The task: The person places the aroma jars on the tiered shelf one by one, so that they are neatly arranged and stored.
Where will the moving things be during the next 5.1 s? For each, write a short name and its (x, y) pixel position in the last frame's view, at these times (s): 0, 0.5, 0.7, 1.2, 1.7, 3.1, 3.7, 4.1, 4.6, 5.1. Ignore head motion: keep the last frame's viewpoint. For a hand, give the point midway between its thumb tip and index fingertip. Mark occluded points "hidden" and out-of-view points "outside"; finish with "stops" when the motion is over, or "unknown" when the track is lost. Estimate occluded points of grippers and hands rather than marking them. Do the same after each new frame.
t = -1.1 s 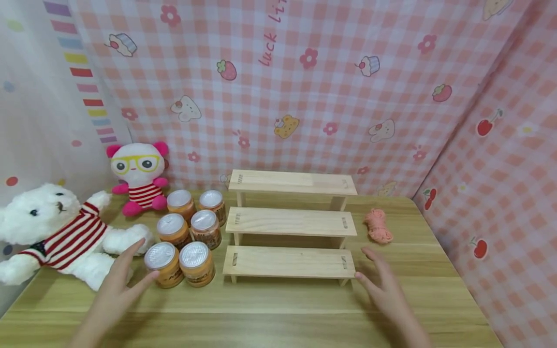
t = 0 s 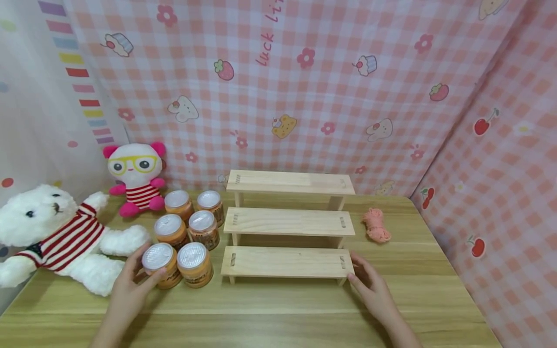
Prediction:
orange aroma jar with silver lid: (162, 265) (162, 264) (159, 260) (154, 246) (158, 228) (236, 193) (269, 181) (285, 173) (301, 165) (312, 165)
left hand: (162, 252) (161, 250) (158, 247) (152, 234) (157, 215) (234, 180) (267, 167) (284, 159) (300, 150) (311, 150)

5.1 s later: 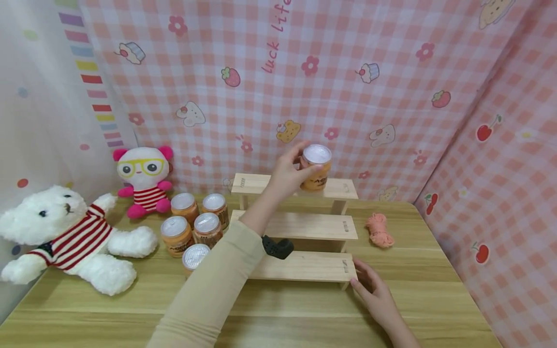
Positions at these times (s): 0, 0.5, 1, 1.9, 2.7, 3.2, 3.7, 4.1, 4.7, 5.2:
left hand: (314, 154) (315, 156) (314, 156) (294, 172) (247, 211) (223, 227) (201, 242) (198, 253) stops

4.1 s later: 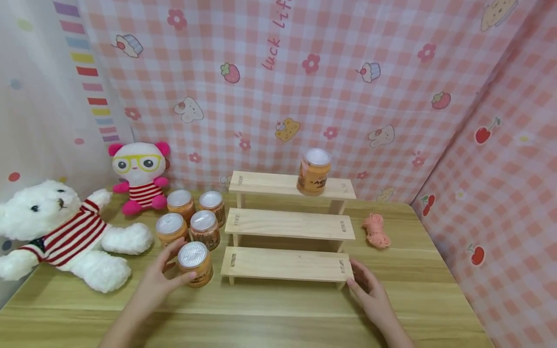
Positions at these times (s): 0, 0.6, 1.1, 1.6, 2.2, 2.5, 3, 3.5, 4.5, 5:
orange aroma jar with silver lid: (195, 264) (196, 263) (195, 265) (192, 262) (193, 252) (199, 244) (220, 226) (242, 202) (263, 173) (269, 170)
left hand: (194, 251) (197, 254) (197, 254) (195, 250) (195, 239) (203, 232) (222, 213) (242, 188) (264, 162) (270, 158)

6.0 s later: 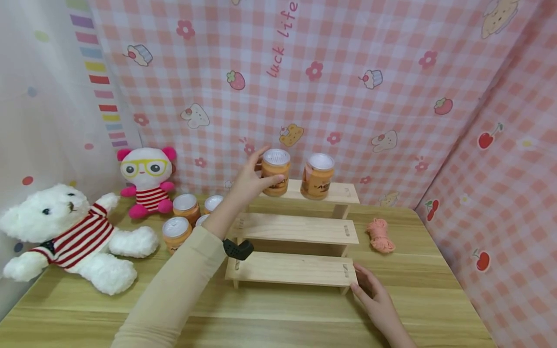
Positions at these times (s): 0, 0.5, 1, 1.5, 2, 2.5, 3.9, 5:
left hand: (275, 160) (260, 170) (226, 188) (197, 206) (185, 216) (182, 223) (181, 226) (181, 214)

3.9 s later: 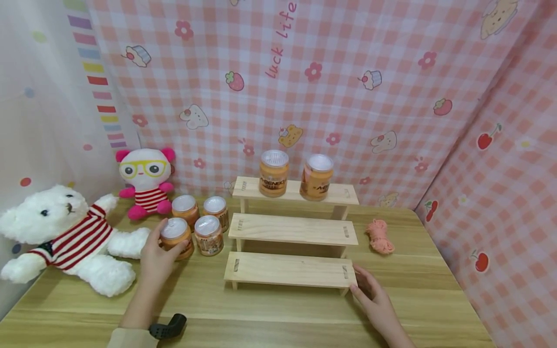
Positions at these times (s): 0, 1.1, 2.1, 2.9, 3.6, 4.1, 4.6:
orange aroma jar with silver lid: (178, 238) (177, 228) (237, 223) (283, 215) (311, 216) (317, 218) (319, 219)
left hand: (180, 228) (180, 215) (238, 211) (283, 203) (311, 205) (316, 207) (319, 208)

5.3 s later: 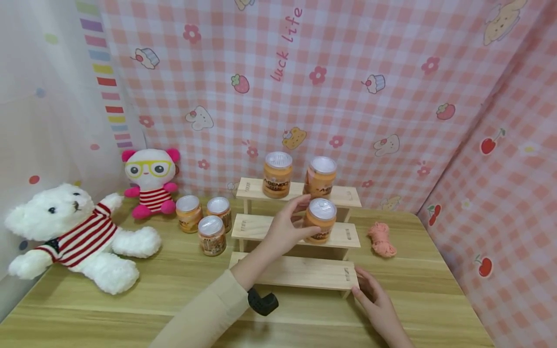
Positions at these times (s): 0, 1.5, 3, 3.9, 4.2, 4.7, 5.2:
orange aroma jar with silver lid: (212, 236) (212, 236) (212, 235) (207, 221) (209, 220) (229, 217) (252, 216)
left hand: (313, 209) (216, 214) (215, 225) (209, 212) (210, 210) (230, 205) (252, 205)

